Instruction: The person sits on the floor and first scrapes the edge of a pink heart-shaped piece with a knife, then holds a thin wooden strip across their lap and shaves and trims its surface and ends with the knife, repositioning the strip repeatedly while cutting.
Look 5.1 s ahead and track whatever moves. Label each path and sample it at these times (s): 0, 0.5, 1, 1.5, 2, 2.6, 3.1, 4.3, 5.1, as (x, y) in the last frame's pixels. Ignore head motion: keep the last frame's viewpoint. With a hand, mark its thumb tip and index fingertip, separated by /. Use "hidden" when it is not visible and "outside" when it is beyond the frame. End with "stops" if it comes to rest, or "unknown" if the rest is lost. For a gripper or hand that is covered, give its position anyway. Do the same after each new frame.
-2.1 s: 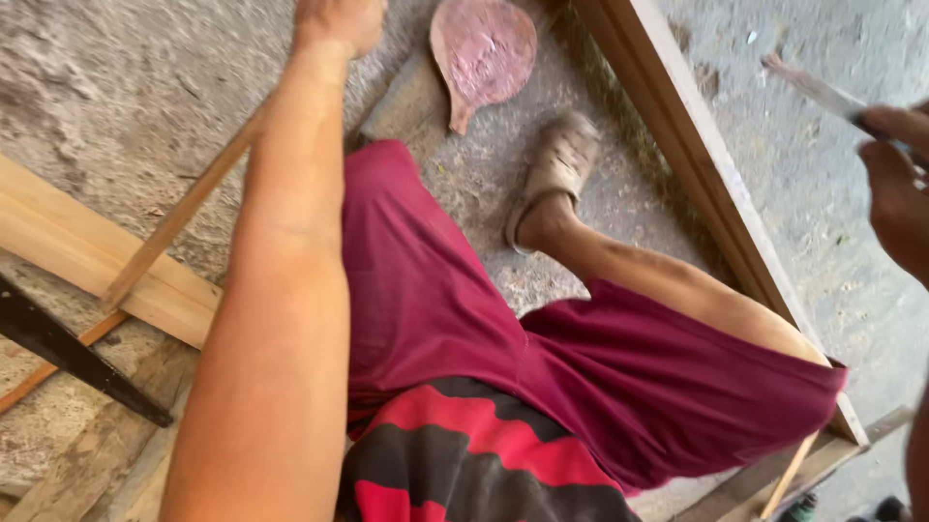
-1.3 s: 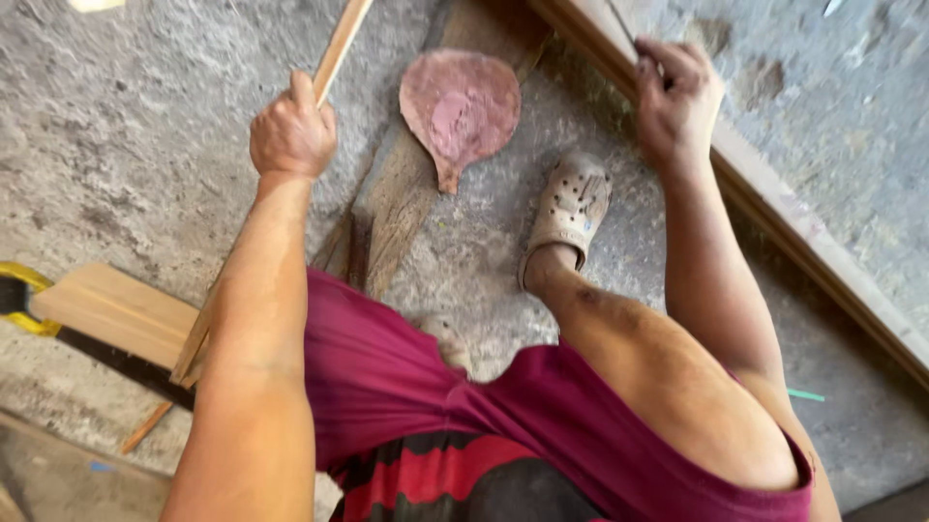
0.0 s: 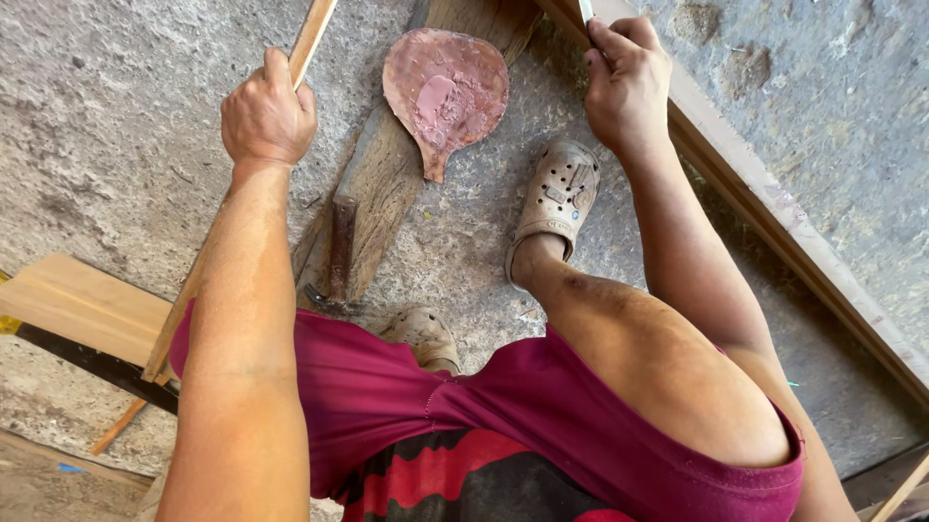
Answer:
metal knife: (586, 13) (614, 16) hidden hidden hidden hidden hidden hidden hidden
left hand: (291, 78)/(283, 68) (289, 77)/(276, 66) (285, 74)/(275, 60) (285, 70)/(273, 57) (286, 69)/(277, 56) (286, 67)/(276, 51) (287, 69)/(274, 55) (289, 64)/(276, 43) (281, 63)/(271, 44)
right hand: (596, 52)/(594, 29) (630, 38)/(625, 11) (600, 44)/(593, 13) (629, 39)/(618, 9) (621, 46)/(620, 16) (589, 47)/(588, 2) (617, 40)/(608, 16) (614, 40)/(613, 5) (624, 14)/(609, 17)

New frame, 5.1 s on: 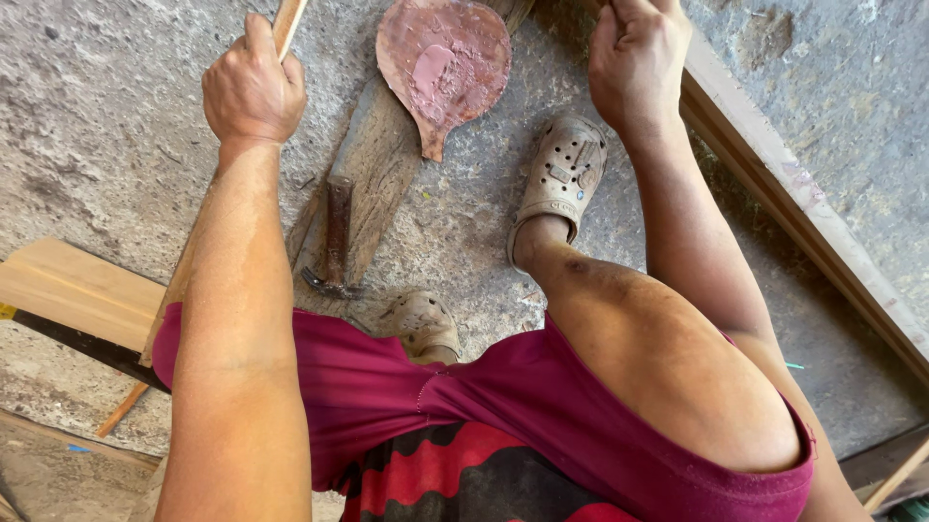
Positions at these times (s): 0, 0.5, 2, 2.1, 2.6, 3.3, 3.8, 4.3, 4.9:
right hand: (614, 6)/(599, 9) (621, 27)/(604, 4) (607, 19)/(596, 2) (615, 27)/(599, 2) (572, 20)/outside (579, 18)/(569, 12) (600, 30)/(587, 2) outside/(606, 35) (611, 9)/(608, 34)

